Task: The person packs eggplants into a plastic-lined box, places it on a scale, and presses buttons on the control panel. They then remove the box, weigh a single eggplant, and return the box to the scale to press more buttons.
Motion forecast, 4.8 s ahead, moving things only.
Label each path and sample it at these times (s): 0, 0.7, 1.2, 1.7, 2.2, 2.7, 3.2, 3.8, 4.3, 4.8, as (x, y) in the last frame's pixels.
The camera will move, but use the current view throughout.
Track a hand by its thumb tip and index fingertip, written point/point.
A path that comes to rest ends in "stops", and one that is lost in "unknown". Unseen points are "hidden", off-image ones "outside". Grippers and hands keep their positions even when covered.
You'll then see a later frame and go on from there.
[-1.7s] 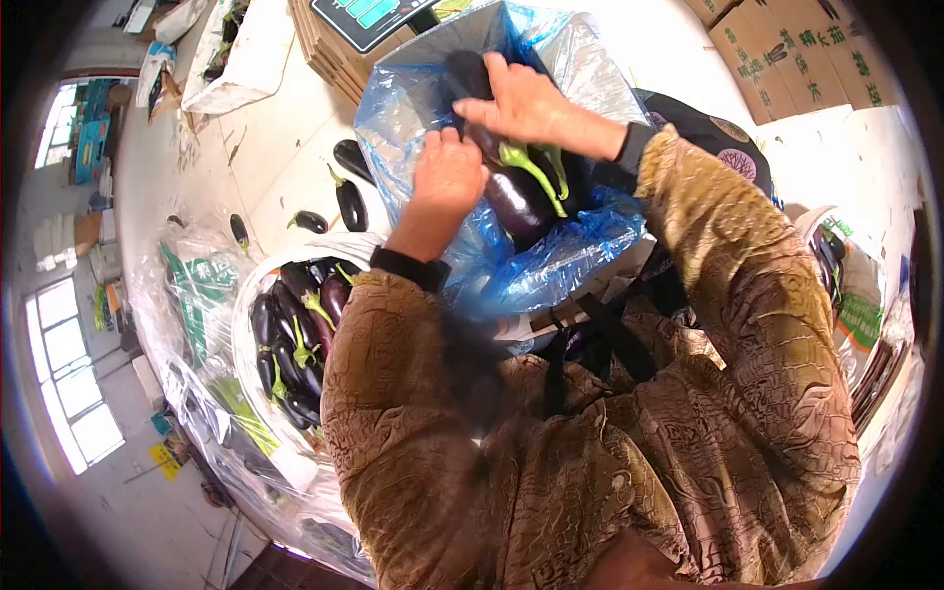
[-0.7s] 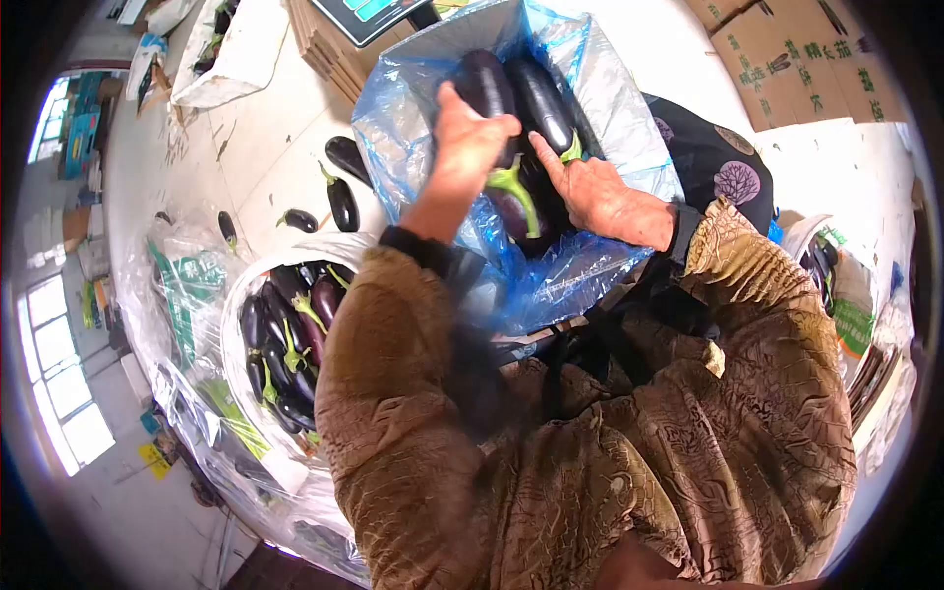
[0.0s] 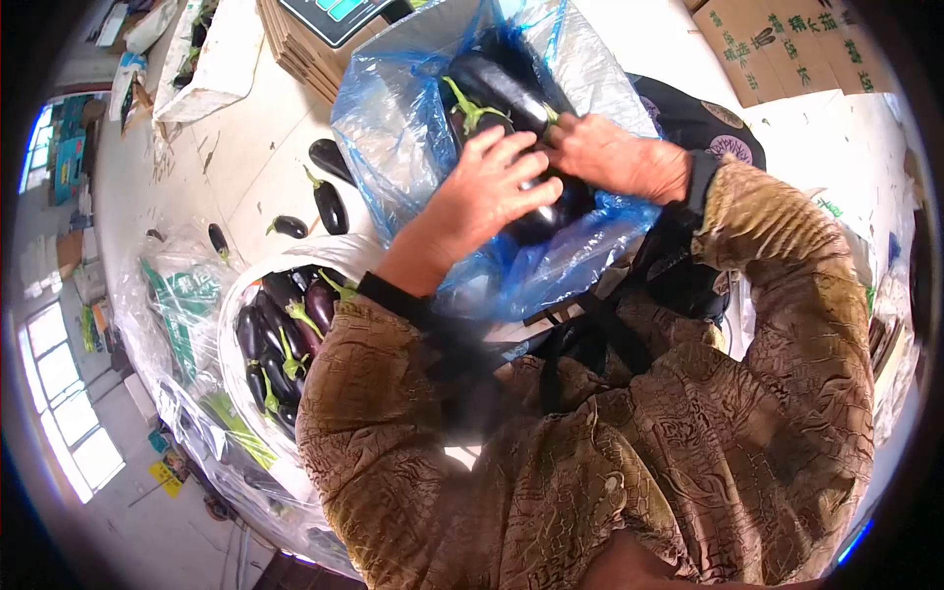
cardboard box lined with blue plastic: (499, 159) (499, 159) (499, 159) (497, 136) (471, 112) (455, 85) (522, 40) (562, 47) (537, 107) (625, 8)
glossy black eggplant with green cap: (519, 189) (528, 169) (538, 178) (660, 23) stops
left hand: (523, 202)/(555, 185) (540, 166)/(515, 101) (451, 126)/(442, 103) (376, 161)/(366, 152) (389, 180)/(399, 165) (368, 161)/(380, 153) (395, 118)/(399, 111) (381, 123)/(349, 104) (425, 167)/(412, 147) (565, 24)/(553, 11)
right hand: (566, 159)/(564, 153) (586, 213)/(567, 190) (592, 189)/(578, 163) (582, 88)/(582, 71) (588, 67)/(561, 51) (596, 53)/(575, 40) (645, 39)/(611, 18) outside (594, 23)/(602, 21) outside

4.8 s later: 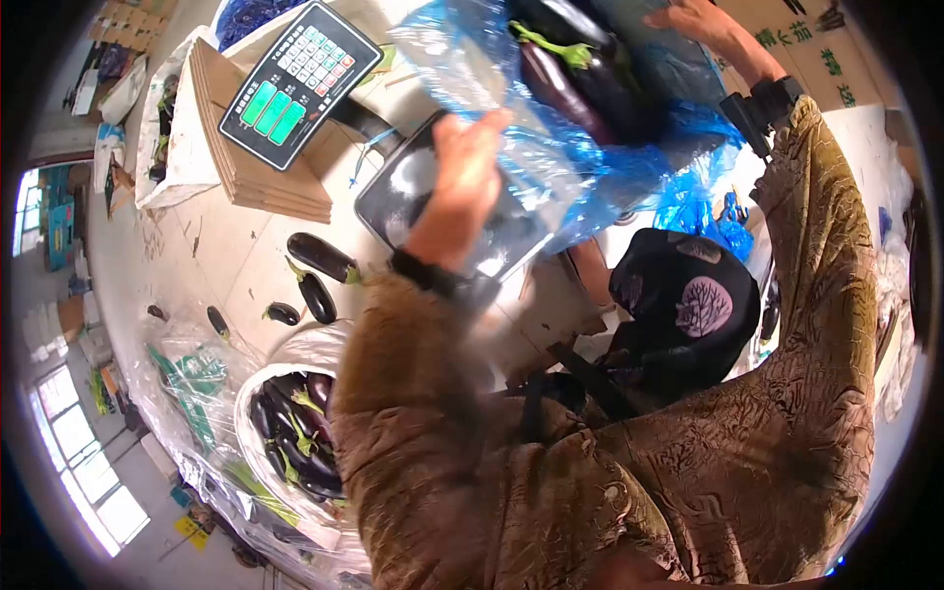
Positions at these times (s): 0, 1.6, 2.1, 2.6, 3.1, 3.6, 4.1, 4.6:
cardboard box lined with blue plastic: (575, 88) (571, 33) stops
right hand: (659, 46)/(649, 20) (337, 39)/(350, 41) (337, 44)/(346, 33) (345, 47)/(346, 33) (346, 53)/(349, 35) (341, 53)/(351, 30) (338, 50)/(351, 24) unknown

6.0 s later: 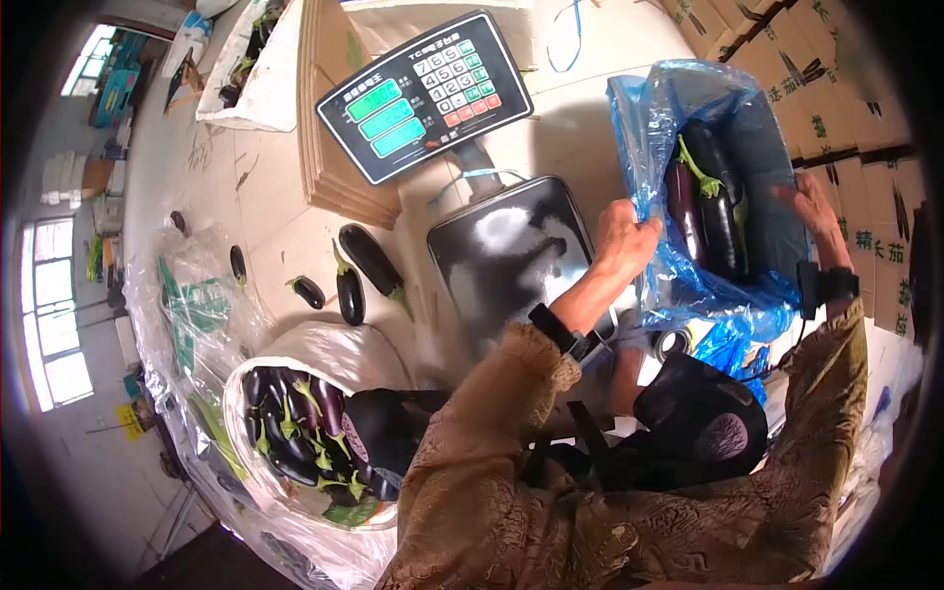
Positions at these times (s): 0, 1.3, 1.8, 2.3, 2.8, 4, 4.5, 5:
cardboard box lined with blue plastic: (705, 199) (520, 335) (520, 335) (527, 330) (522, 327) (518, 329) (534, 320) (651, 252)
left hand: (655, 219)/(643, 224) (379, 351)/(363, 318) (373, 348)/(355, 313) (444, 382)/(445, 359) (435, 376)/(441, 358) (393, 360)/(397, 330) (448, 383)/(454, 366) (558, 332)/(563, 308)
right hand: (785, 194)/(783, 193) (643, 302)/(654, 256) (646, 292)/(657, 243) (619, 328)/(640, 317) (619, 321)/(643, 321) (612, 328)/(652, 278) (639, 319)/(659, 324) (775, 247)/(772, 224)

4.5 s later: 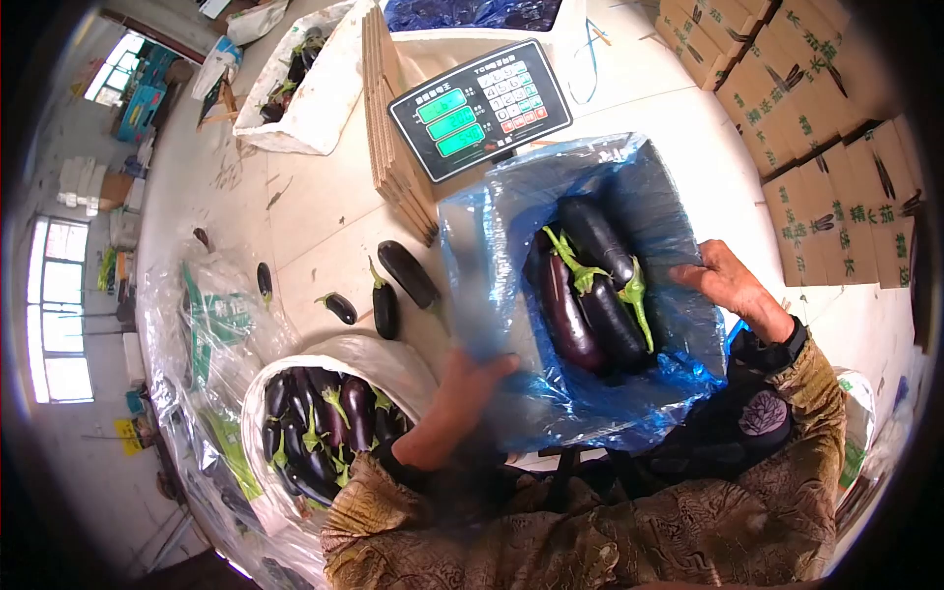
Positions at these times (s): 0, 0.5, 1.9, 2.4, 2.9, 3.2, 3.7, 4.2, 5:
cardboard box lined with blue plastic: (587, 292) (682, 218) (707, 168) stops
stack of flattened cardboard boxes: (392, 130) (392, 130) (392, 130) (392, 130) (392, 130) (392, 130) (392, 130) (392, 130) (382, 96)
left hand: (509, 357)/(512, 343) (617, 284)/(617, 265) (593, 319)/(608, 312) (582, 332)/(603, 323) (577, 334)/(600, 325) (575, 337)/(601, 328) (570, 351)/(593, 328) (568, 344)/(591, 324) (403, 165)/(361, 142)
right hand: (679, 275)/(696, 282) (776, 199)/(771, 188) (549, 86)/(543, 85) (551, 87)/(548, 87) (550, 88)/(547, 92) (549, 88)/(545, 88) (543, 94)/(545, 77) (534, 103)/(547, 81) (561, 90)/(569, 76)

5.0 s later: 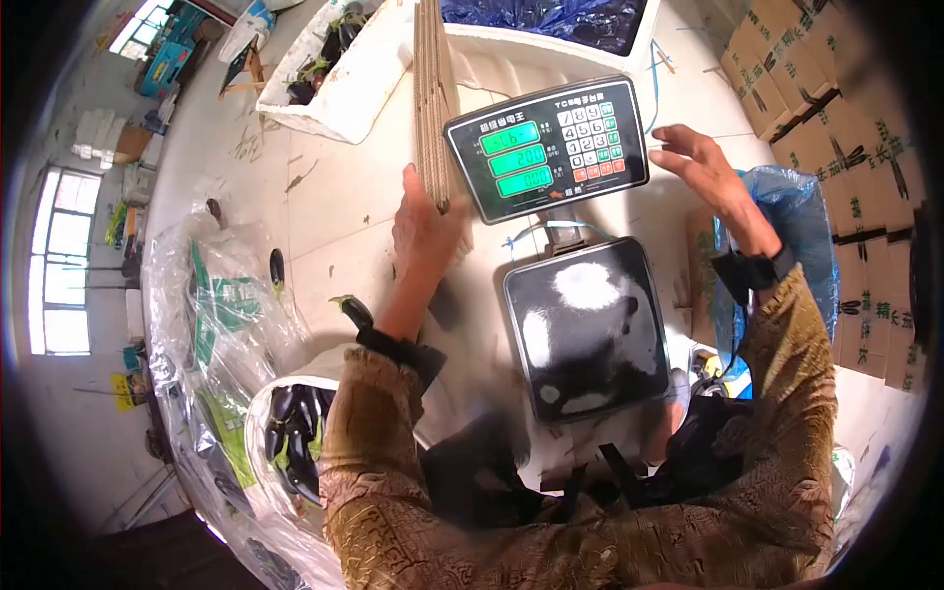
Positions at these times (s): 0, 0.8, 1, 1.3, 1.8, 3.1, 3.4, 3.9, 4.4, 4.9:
cardboard box lined with blue plastic: (774, 265) (774, 265) (774, 265) (774, 265) (774, 265) (774, 265) (774, 265) (774, 265) (763, 275) (775, 306)
stack of flattened cardboard boxes: (434, 103) (387, 112) (393, 92) (394, 87) (400, 92) stops
left hand: (456, 202)/(407, 165) (374, 158)/(347, 150) (382, 107)/(348, 98) (376, 97)/(327, 101) (386, 139)/(350, 148) (487, 391)/(487, 382) (491, 388)/(492, 382) (508, 356)/(508, 341) (703, 284)/(673, 261) (718, 319)/(698, 313)
right hand: (659, 161)/(661, 136) (741, 258)/(735, 253) (770, 271)/(767, 260) (830, 287)/(842, 273) (789, 239)/(797, 212) (617, 153)/(636, 129) (626, 154)/(641, 127) (774, 190)/(787, 167) (813, 268)/(824, 260) (833, 334)/(838, 320)

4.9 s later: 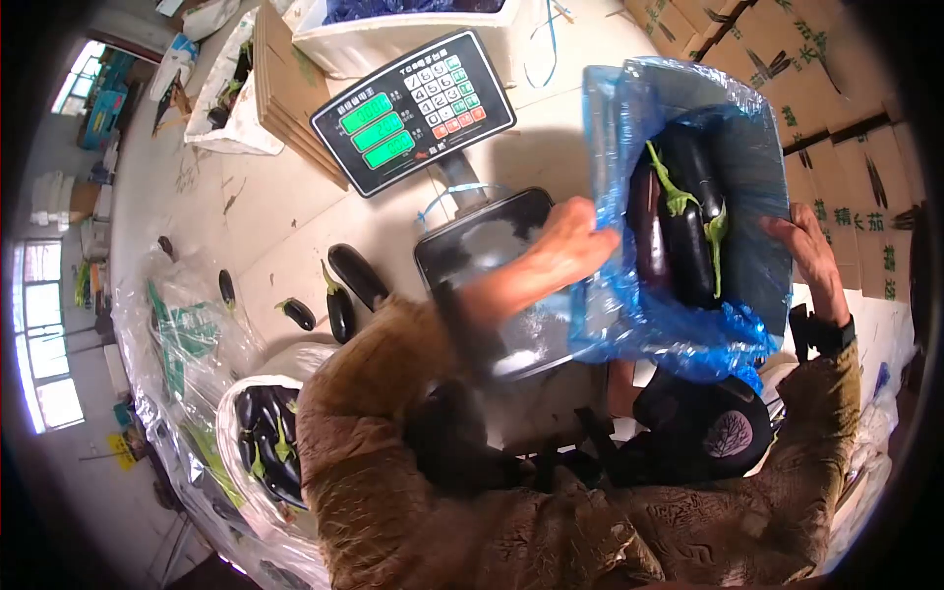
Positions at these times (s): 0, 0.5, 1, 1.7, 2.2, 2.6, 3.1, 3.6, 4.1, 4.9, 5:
cardboard box lined with blue plastic: (686, 218) (558, 340) (498, 306) (498, 306) (498, 306) (498, 306) (498, 306) (493, 309) (490, 316) (574, 301) (610, 282)
left hand: (610, 241)/(589, 240) (453, 370)/(459, 356) (374, 350)/(391, 330) (356, 330)/(371, 306) (368, 346)/(379, 317) (341, 374)/(328, 332) (359, 337)/(346, 308) (321, 313)/(323, 327) (373, 332)/(350, 289) (461, 348)/(473, 332) (494, 309)/(505, 291)
right hand: (772, 238)/(776, 223) (689, 303)/(689, 296) (626, 263)/(636, 232) (623, 255)/(625, 223) (588, 300)/(601, 258) (602, 284)/(632, 257) (607, 278)/(640, 252) (611, 271)/(638, 226) (589, 303)/(634, 200) (667, 288)/(681, 284) (703, 266)/(709, 250)

